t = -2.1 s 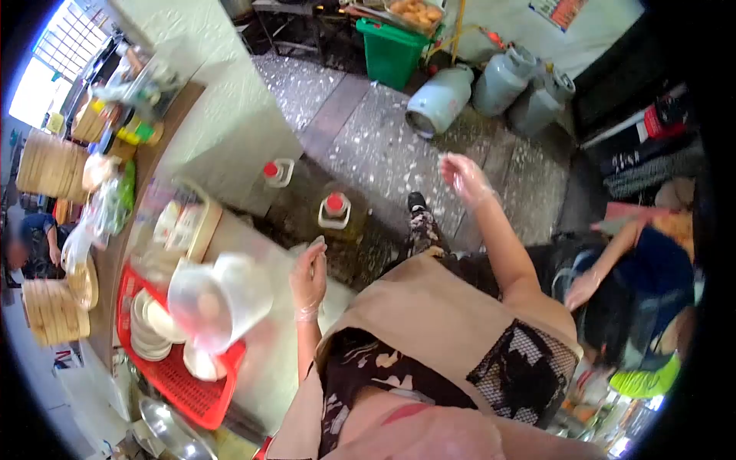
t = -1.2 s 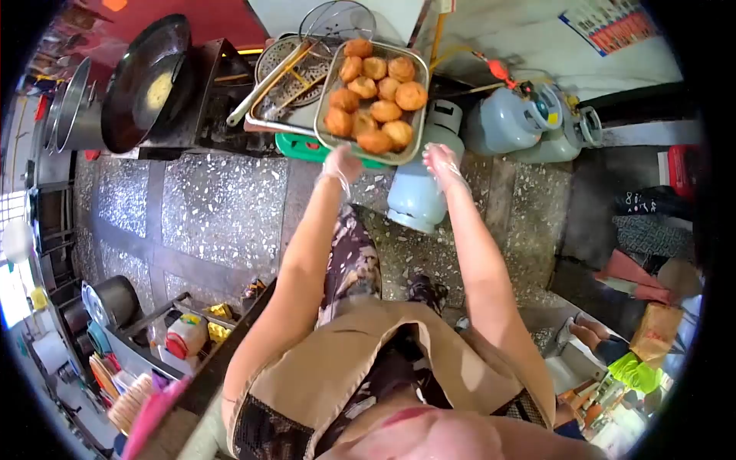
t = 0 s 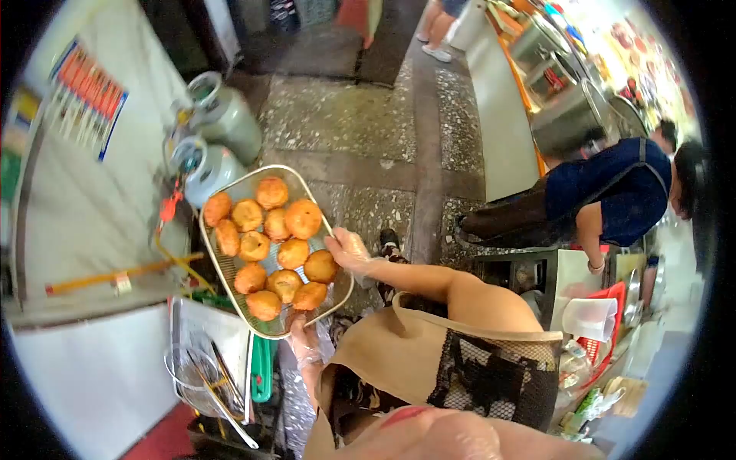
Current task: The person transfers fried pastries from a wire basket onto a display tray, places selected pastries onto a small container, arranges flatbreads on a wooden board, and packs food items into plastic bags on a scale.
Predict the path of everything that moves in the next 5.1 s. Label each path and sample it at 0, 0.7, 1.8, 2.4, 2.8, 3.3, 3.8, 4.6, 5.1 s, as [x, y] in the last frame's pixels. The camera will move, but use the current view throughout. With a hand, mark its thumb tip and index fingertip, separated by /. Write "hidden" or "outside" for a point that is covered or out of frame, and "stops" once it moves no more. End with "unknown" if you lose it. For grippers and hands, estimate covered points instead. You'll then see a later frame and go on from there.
wire mesh basket: [276, 251] [529, 16] outside outside outside outside outside outside outside
large round fried pastry: [302, 219] [497, 63] outside outside outside outside outside outside outside
oval fried pastry: [216, 208] [474, 22] outside outside outside outside outside outside outside
golden fried pastry: [227, 237] [465, 32] outside outside outside outside outside outside outside
round fried pastry: [247, 215] [481, 36] outside outside outside outside outside outside outside
round fried pastry: [271, 192] [497, 43] outside outside outside outside outside outside outside
dimpled fried pastry: [254, 246] [468, 49] outside outside outside outside outside outside outside
round fried pastry: [277, 224] [488, 52] outside outside outside outside outside outside outside
oval fried pastry: [250, 278] [454, 51] outside outside outside outside outside outside outside
round fried pastry: [292, 253] [484, 65] outside outside outside outside outside outside outside
golden fried pastry: [263, 305] [446, 63] [443, 4] outside outside outside outside outside outside
dimpled fried pastry: [284, 285] [464, 72] [452, 6] outside outside outside outside outside outside
round fried pastry: [321, 267] [490, 81] [465, 5] outside outside outside outside outside outside
oval fried pastry: [308, 297] [472, 84] [460, 10] outside outside outside outside outside outside
left hand: [302, 317]/[298, 305] [462, 80]/[458, 80] [456, 11]/[453, 11] outside outside outside outside outside outside
right hand: [330, 240]/[337, 244] [501, 78]/[503, 84] [467, 1]/[470, 4] outside outside outside outside outside outside

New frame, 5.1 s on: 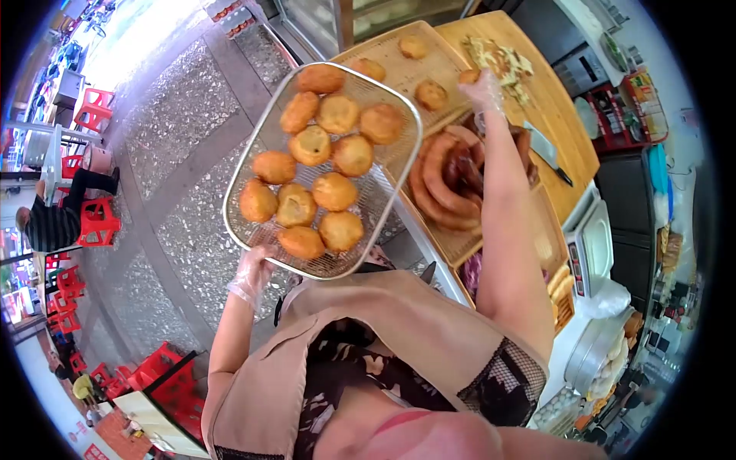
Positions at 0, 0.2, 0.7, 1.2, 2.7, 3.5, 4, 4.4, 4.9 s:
wire mesh basket: [322, 170] [329, 143] [334, 129] [346, 122] [345, 127] [316, 127] [331, 115] [332, 120] [330, 125]
oval fried pastry: [320, 79] [349, 69] [392, 59] hidden [460, 66] stops
golden fried pastry: [299, 112] [324, 97] [360, 96] [370, 94] hidden [428, 41] stops
round fried pastry: [338, 114] [356, 97] [380, 103] [390, 95] [386, 105] [349, 100] [355, 69] [383, 61] [422, 61]
round fried pastry: [381, 123] [390, 109] [400, 124] [412, 112] [412, 117] [378, 110] [387, 106] [393, 103] [387, 104]
dimpled fried pastry: [311, 145] [323, 121] [342, 111] [355, 105] [350, 116] [315, 115] [335, 94] [336, 100] [327, 106]
round fried pastry: [352, 155] [359, 134] [365, 137] [378, 126] [375, 133] [344, 129] [360, 113] [361, 119] [356, 121]
oval fried pastry: [274, 167] [285, 133] [304, 107] [317, 103] [312, 119] [277, 123] [302, 100] [302, 104] [291, 111]
round fried pastry: [335, 191] [336, 167] [330, 155] [344, 144] [343, 154] [315, 154] [334, 135] [334, 142] [330, 146]
golden fried pastry: [258, 200] [262, 162] [271, 121] [285, 117] [279, 134] [249, 141] [276, 118] [275, 122] [265, 131]
dimpled fried pastry: [294, 205] [295, 171] [293, 143] [307, 134] [305, 148] [277, 152] [300, 132] [297, 138] [293, 145]
round fried pastry: [340, 230] [333, 204] [309, 186] [327, 173] [326, 180] [303, 182] [323, 164] [322, 171] [321, 176]
oval fried pastry: [301, 242] [292, 209] [272, 172] [289, 164] [288, 175] [264, 180] [289, 161] [285, 167] [283, 174]
round fried pastry: [413, 47] [413, 47] [413, 47] [413, 47] [422, 21] stops
round fried pastry: [368, 71] [368, 71] [368, 71] [368, 71] [368, 71] [395, 44] [399, 32] stops
left hand: [271, 250]/[271, 232] [260, 203]/[264, 184] [244, 158]/[266, 143] [265, 150]/[279, 138] [261, 164]/[277, 150] [235, 172]/[250, 155] [262, 151]/[270, 141] [257, 157]/[268, 143] [253, 166]/[262, 154]
right hand: [460, 86]/[480, 75] [449, 64]/[467, 52] [393, 55]/[396, 39] [422, 28]/[445, 25] [396, 45]/[406, 19] [385, 49]/[393, 26] [361, 85]/[351, 52] [384, 63]/[389, 54] [424, 52]/[431, 55]

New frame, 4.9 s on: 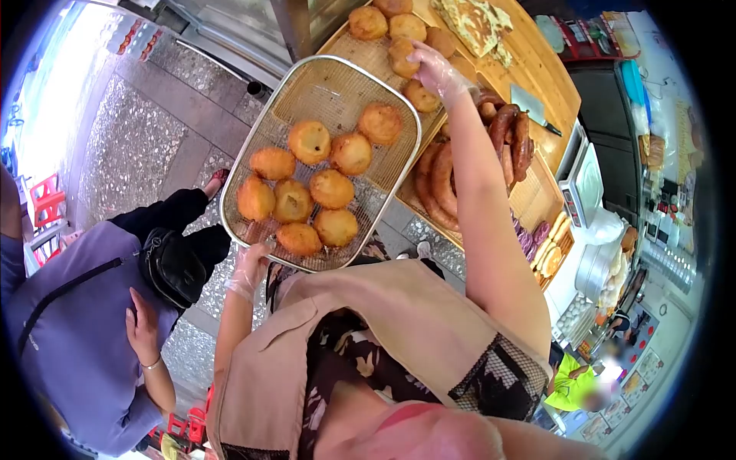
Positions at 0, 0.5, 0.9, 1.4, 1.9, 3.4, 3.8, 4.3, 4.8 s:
wire mesh basket: [321, 163] [322, 166] [317, 165] [311, 168] [312, 166] [316, 179] [319, 182] [287, 206] [281, 210]
round fried pastry: [379, 124] [380, 120] [379, 123] [420, 122] [428, 124] stops
dimpled fried pastry: [309, 141] [309, 138] [307, 137] [299, 142] [303, 140] [316, 136] [330, 131] [331, 62] [331, 62]
round fried pastry: [350, 153] [351, 152] [350, 151] [343, 152] [348, 133] hidden [371, 51] stops
round fried pastry: [331, 189] [332, 187] [331, 187] [325, 189] [326, 188] [337, 196] [339, 200] [312, 207] [320, 183]
golden fried pastry: [255, 199] [255, 197] [254, 194] [246, 202] [252, 200] [264, 219] [265, 218] [249, 229] [297, 158]
dimpled fried pastry: [292, 201] [292, 200] [291, 200] [285, 206] [287, 202] [298, 213] [299, 216] [278, 225] [283, 203]
round fried pastry: [336, 225] [337, 224] [334, 224] [331, 227] [334, 223] [348, 232] [347, 237] [329, 237] [334, 215]
oval fried pastry: [298, 238] [299, 236] [297, 235] [294, 241] [297, 238] [312, 250] [310, 253] [295, 257] [300, 237]
left hand: [266, 248]/[262, 222] [268, 244]/[265, 217] [267, 243]/[267, 222] [262, 251]/[258, 223] [264, 250]/[260, 224] [278, 272]/[267, 246] [274, 272]/[266, 246] [266, 278]/[259, 252] [269, 293]/[263, 266]
right hand: [410, 50]/[410, 42] [409, 106]/[409, 71] [396, 140]/[380, 102] [424, 137]/[427, 100] [357, 154]/[347, 109] [321, 72]/[316, 41] [327, 152]/[333, 102] [301, 183]/[293, 135] [299, 184]/[295, 134]

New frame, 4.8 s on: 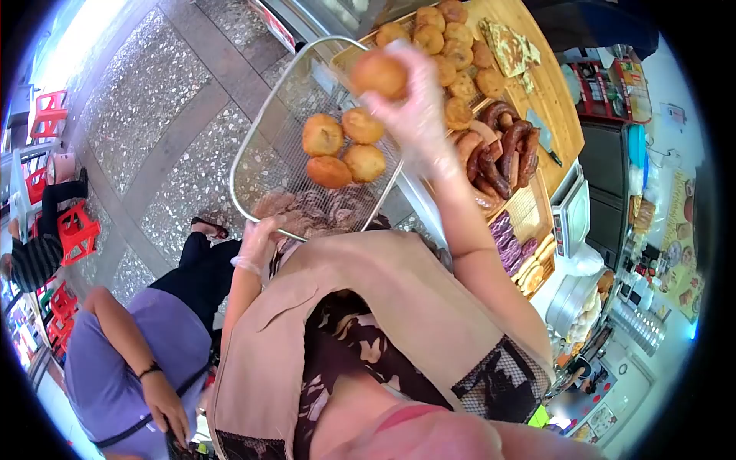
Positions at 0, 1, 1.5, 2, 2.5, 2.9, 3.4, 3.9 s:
wire mesh basket: [319, 140] [323, 148] [320, 143] [322, 145] [315, 140] [318, 147] [288, 134] [266, 142]
round fried pastry: [363, 125] [428, 101] hidden hidden hidden [436, 96] stops
golden fried pastry: [378, 75] [417, 64] stops
dimpled fried pastry: [323, 135] [323, 132] [321, 121] [328, 124] [330, 113] [340, 112] [310, 101] [395, 70]
round fried pastry: [363, 162] [359, 164] [353, 148] [391, 143] [432, 126] stops
oval fried pastry: [329, 171] [320, 170] [315, 156] [311, 151] [319, 146] [358, 139] hidden hidden
left hand: [281, 219]/[279, 194] [260, 225]/[262, 196] [259, 220]/[260, 188] [248, 214]/[251, 186] [245, 207]/[249, 179] [255, 218]/[260, 187] [230, 210]/[234, 182] [213, 221]/[217, 193]
right hand: [369, 100]/[384, 56] [421, 119]/[429, 86] [363, 171]/[364, 132] [407, 177]/[421, 170] [423, 132]/[442, 116] [350, 160]/[391, 126] [357, 111]/[379, 77] [395, 54]/[387, 51]

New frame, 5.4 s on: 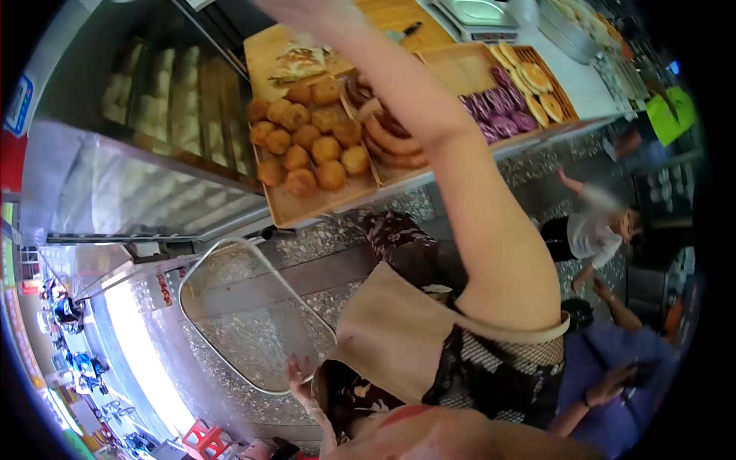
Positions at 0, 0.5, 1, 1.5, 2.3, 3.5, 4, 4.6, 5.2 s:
wire mesh basket: hidden [335, 219] [404, 98] [397, 71] [380, 61] [321, 13] [366, 69] [368, 76] [400, 39]
white rectangular dish: hidden [477, 132] [460, 65] [455, 68] [455, 68] [455, 68] [455, 68] [455, 68] [473, 63]
purple striped bun: [500, 76] [500, 76] [500, 76] [496, 71] [465, 61] hidden [496, 78] stops
purple striped bun: [463, 109] [463, 109] [463, 109] [463, 109] [463, 109] [463, 109] [461, 110] [450, 65] [461, 71]

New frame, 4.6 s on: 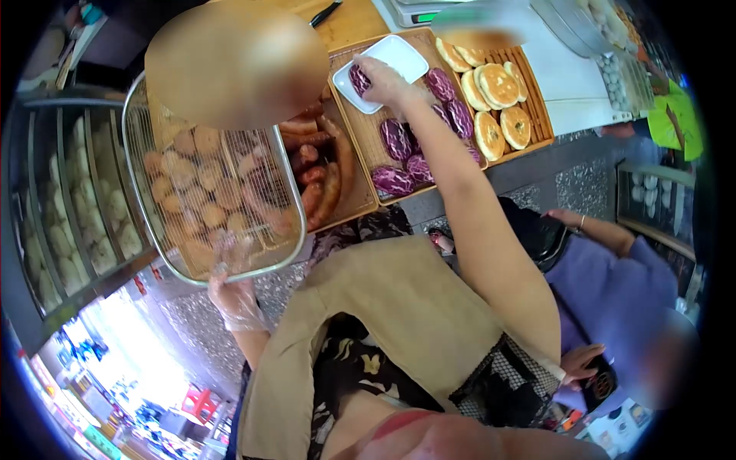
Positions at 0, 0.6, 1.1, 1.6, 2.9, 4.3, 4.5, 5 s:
wire mesh basket: [213, 172] [250, 98] [419, 86] [514, 157] [586, 67] [621, 132] [620, 141] [609, 168]
white rectangular dish: [381, 72] [396, 78] [492, 230] [518, 271] [565, 101] stops
purple striped bun: [362, 80] [377, 90] [464, 227] [495, 262] [565, 113] stops
left hand: [223, 273]/[212, 238] [218, 225]/[226, 188] [327, 162]/[346, 137] [444, 217]/[440, 181] [603, 128]/[583, 112] [643, 181]/[627, 172] [641, 189]/[625, 181] [630, 211]/[618, 206]
right hand: [367, 87]/[361, 55] [426, 84]/[429, 85] [505, 242]/[506, 242] [523, 279]/[522, 280] [579, 103]/[575, 102] [595, 87]/[593, 85] [598, 82]/[595, 80] [606, 136]/[603, 135]

